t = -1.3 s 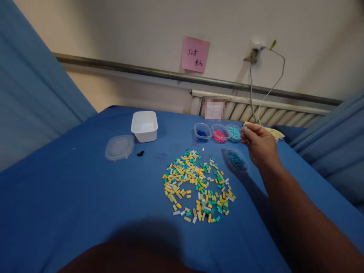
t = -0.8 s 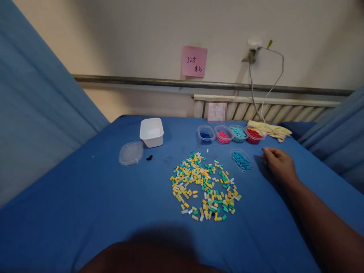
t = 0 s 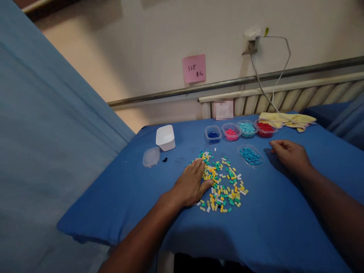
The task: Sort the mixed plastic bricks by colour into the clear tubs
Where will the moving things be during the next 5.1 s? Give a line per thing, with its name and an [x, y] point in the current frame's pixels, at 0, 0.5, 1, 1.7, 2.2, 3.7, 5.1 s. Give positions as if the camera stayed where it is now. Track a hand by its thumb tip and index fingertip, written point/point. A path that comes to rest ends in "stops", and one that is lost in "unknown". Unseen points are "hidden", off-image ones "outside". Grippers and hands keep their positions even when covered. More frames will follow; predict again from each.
left hand: [213, 181]/[205, 163] [239, 206]/[225, 178] [263, 229]/[247, 189] [207, 170]/[211, 172] [208, 172]/[210, 171] [212, 166]/[212, 169] [214, 154]/[215, 156]

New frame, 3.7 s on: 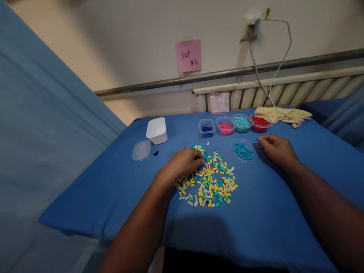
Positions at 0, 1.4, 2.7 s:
left hand: [202, 162]/[202, 165] [205, 150]/[206, 151] unknown

